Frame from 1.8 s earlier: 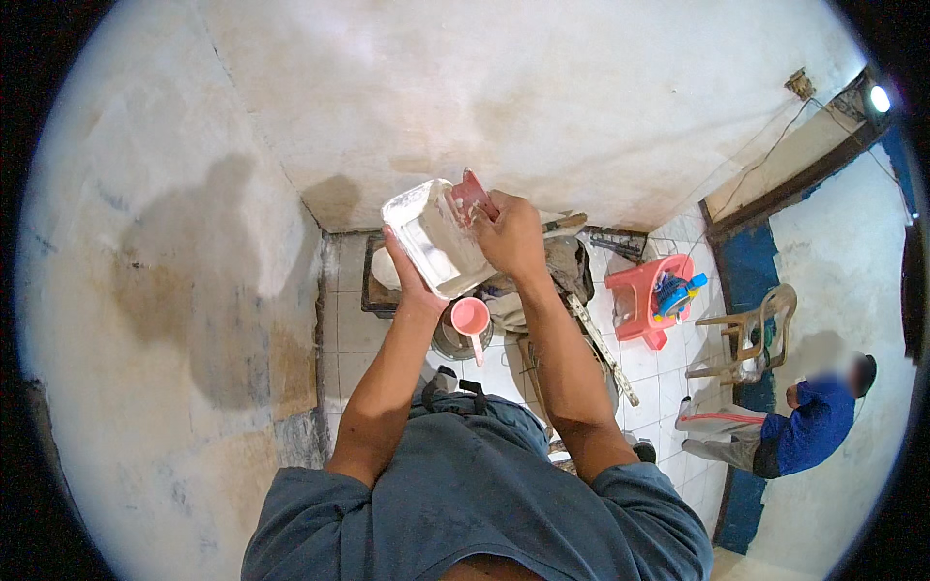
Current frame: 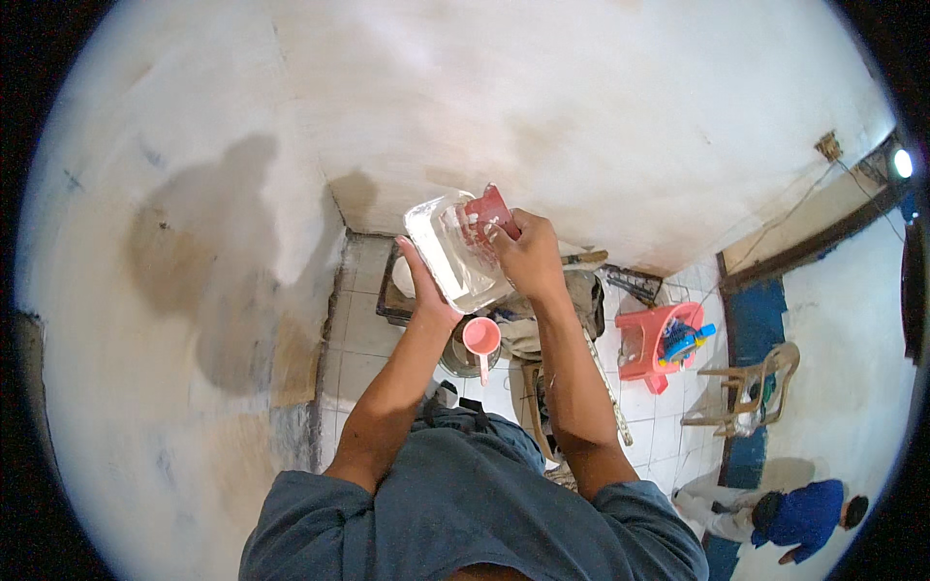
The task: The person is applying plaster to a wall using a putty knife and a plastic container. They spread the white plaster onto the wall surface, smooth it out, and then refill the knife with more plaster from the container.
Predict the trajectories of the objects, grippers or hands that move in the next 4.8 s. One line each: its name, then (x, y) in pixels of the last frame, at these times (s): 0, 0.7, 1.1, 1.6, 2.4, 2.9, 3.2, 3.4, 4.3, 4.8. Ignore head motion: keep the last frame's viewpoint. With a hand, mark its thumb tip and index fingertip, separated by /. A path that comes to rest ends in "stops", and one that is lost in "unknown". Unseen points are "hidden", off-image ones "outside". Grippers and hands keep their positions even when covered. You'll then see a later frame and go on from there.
white plastic plaster container: (455, 254) (402, 215) (367, 239) (308, 221) (257, 242) (245, 255) (249, 255) (252, 248) (227, 264) (233, 295)
red putty knife: (484, 218) (411, 168) (371, 177) (344, 152) (276, 154) (233, 202) (219, 261) (214, 284) (184, 311) (221, 251)
left hand: (395, 238)/(455, 209) (336, 198)/(395, 155) (298, 217)/(357, 164) (238, 203)/(307, 140) (194, 232)/(239, 171) (194, 260)/(233, 200) (191, 275)/(232, 211) (197, 281)/(239, 221) (180, 299)/(207, 239) (175, 306)/(209, 236)
right hand: (491, 230)/(500, 236) (429, 175)/(431, 168) (383, 194)/(393, 181) (363, 163)/(371, 154) (289, 167)/(308, 161) (258, 221)/(258, 198) (246, 262)/(251, 253) (240, 285)/(246, 275) (208, 310)/(212, 295) (245, 258)/(257, 246)

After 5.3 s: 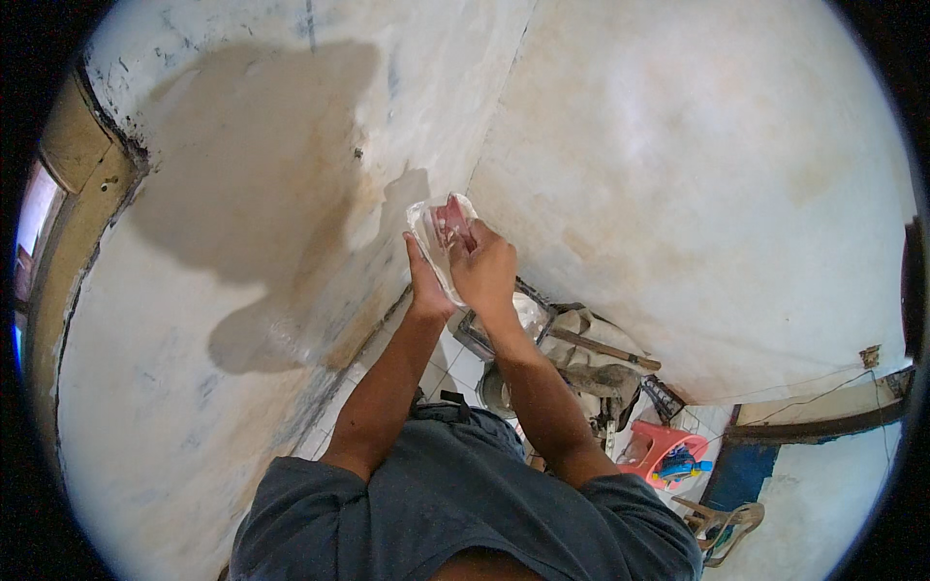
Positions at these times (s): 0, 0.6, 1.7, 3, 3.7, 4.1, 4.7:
white plastic plaster container: (442, 247) (446, 249) (429, 260) (403, 261) (428, 231) (445, 218) (437, 211)
red putty knife: (452, 224) (472, 224) (432, 238) (462, 212) (494, 131) (487, 107) (485, 154)
left hand: (404, 232)/(446, 211) (410, 225)/(457, 208) (384, 243)/(423, 220) (354, 251)/(392, 228) (383, 213)/(414, 206) (402, 200)/(431, 194) (397, 197)/(427, 186)
right hand: (460, 239)/(467, 238) (482, 232)/(479, 230) (442, 250)/(438, 246) (479, 217)/(472, 208) (505, 130)/(500, 131) (502, 96)/(496, 104) (491, 146)/(488, 144)

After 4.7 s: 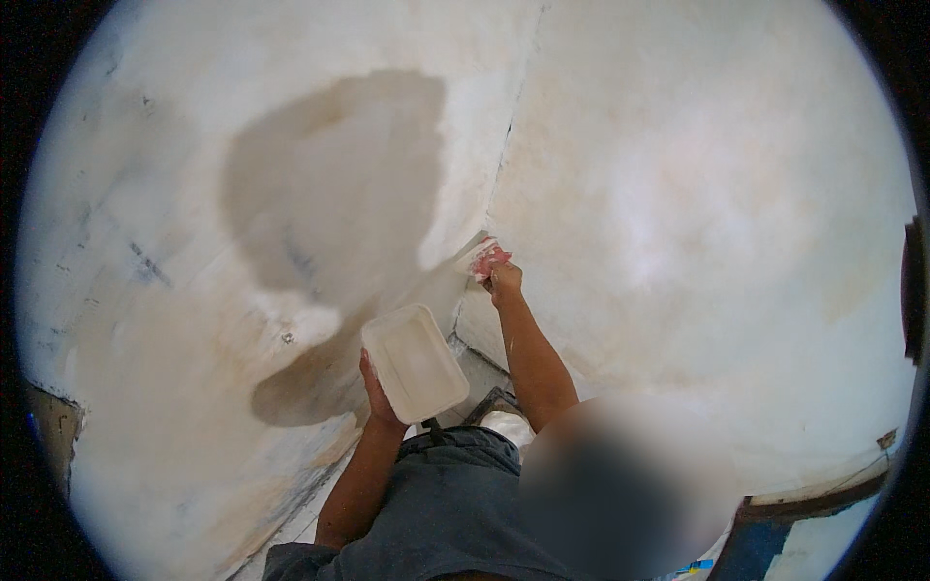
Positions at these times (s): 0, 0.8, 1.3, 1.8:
red putty knife: (488, 261) (514, 160) (513, 221) (526, 131)
right hand: (496, 251)/(492, 248) (505, 183)/(508, 181) (522, 223)/(515, 219) (530, 142)/(524, 136)

